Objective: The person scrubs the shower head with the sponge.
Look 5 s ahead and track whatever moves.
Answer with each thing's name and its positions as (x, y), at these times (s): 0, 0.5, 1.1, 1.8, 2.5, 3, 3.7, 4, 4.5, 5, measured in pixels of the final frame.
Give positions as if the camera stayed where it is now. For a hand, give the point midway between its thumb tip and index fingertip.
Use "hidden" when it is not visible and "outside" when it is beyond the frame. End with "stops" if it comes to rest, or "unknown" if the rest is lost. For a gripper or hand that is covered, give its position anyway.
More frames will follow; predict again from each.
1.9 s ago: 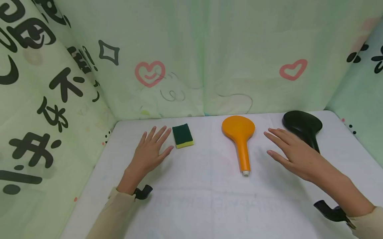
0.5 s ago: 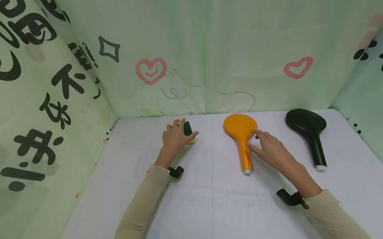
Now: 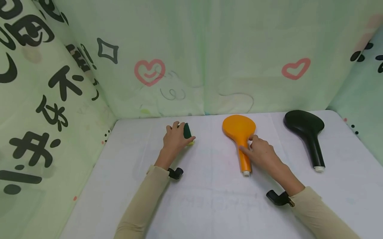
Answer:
green and yellow sponge: (187, 133) (185, 134) (184, 131) (184, 129) (187, 125) (194, 121) (214, 120) (204, 105) (220, 107) (194, 94)
orange shower head: (240, 136) (240, 136) (242, 136) (245, 133) (236, 130) (231, 129) (231, 128) (224, 123) (227, 126) (224, 113)
left hand: (195, 130) (193, 133) (190, 133) (189, 131) (193, 127) (201, 125) (220, 128) (214, 112) (227, 116) (204, 102)
right hand: (250, 144) (248, 147) (252, 146) (259, 145) (256, 140) (251, 137) (245, 133) (246, 130) (245, 128) (248, 123)

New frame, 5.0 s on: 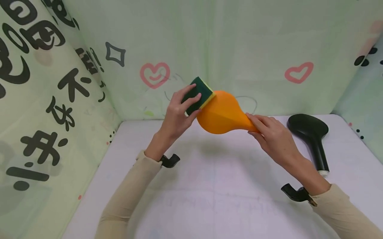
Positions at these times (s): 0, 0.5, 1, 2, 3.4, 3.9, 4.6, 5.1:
green and yellow sponge: (198, 96) (220, 107) (216, 105) (211, 100) (217, 80) (227, 96) (201, 81) (208, 93)
orange shower head: (227, 116) (236, 109) (237, 112) (234, 102) (238, 102) (240, 98) (241, 87) (243, 81)
left hand: (208, 104) (226, 116) (224, 116) (219, 109) (226, 87) (231, 101) (208, 85) (208, 93)
right hand: (251, 125) (256, 121) (255, 125) (251, 116) (258, 115) (257, 111) (260, 109) (262, 106)

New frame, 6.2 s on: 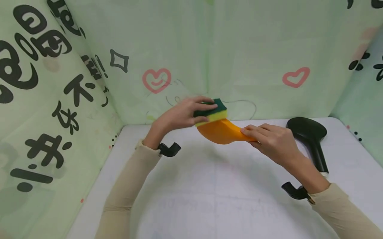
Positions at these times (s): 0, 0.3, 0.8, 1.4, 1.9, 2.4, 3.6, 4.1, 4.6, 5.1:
green and yellow sponge: (211, 112) (209, 111) (230, 117) (217, 100) (223, 110) hidden (201, 109) (194, 102) (208, 103) (205, 107)
orange shower head: (225, 131) (225, 129) (230, 135) (235, 106) (231, 123) (215, 106) (231, 114) (229, 109) (224, 124) (228, 114)
left hand: (218, 115) (217, 114) (235, 126) (224, 111) (224, 116) unknown
right hand: (247, 136) (247, 134) (250, 135) (264, 122) (256, 129) (251, 131) (257, 128) (254, 125) (239, 137) (241, 133)

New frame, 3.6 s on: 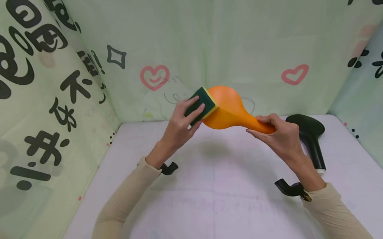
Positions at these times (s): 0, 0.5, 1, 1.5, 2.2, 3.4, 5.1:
green and yellow sponge: (200, 106) (194, 99) (208, 101) (205, 104) (194, 100) hidden (207, 106)
orange shower head: (230, 111) (229, 107) (223, 121) (227, 111) (225, 117) (228, 120) (231, 109)
left hand: (211, 115) (204, 109) (215, 113) (214, 114) (205, 110) unknown
right hand: (257, 125) (254, 122) (239, 134) (241, 130) (243, 137) (247, 130) (255, 123)

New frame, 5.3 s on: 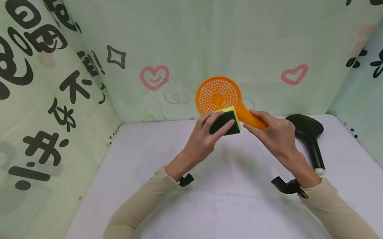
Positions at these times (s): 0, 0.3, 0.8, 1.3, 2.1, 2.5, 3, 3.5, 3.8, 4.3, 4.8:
green and yellow sponge: (202, 103) (195, 99) (195, 96) (197, 105) (220, 113) (210, 105) (224, 113) (214, 107) (229, 118) (226, 113) (210, 110)
orange shower head: (224, 102) (231, 104) (231, 103) (228, 112) (225, 130) (222, 124) (218, 102) (223, 103) (220, 100) (223, 95) (229, 94)
right hand: (254, 120) (259, 122) (260, 122) (255, 124) (246, 129) (248, 129) (250, 119) (249, 117) (249, 117) (250, 115) (252, 115)

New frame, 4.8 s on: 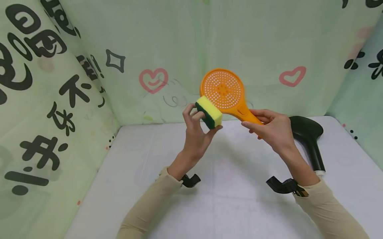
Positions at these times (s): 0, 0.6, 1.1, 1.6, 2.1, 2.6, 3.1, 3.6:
green and yellow sponge: (209, 112) (207, 113) (213, 121) (190, 110) (195, 110) (197, 110) (197, 109) (212, 120)
orange shower head: (227, 96) (231, 91) (224, 91) (226, 108) (229, 117) (229, 119) (229, 123) (234, 123)
left hand: (215, 117) (205, 111) (203, 112) (191, 111) (199, 115) (203, 116) (203, 117) (218, 130)
right hand: (250, 117) (255, 116) (251, 117) (257, 123) (260, 124) (256, 127) (253, 136) (247, 132)

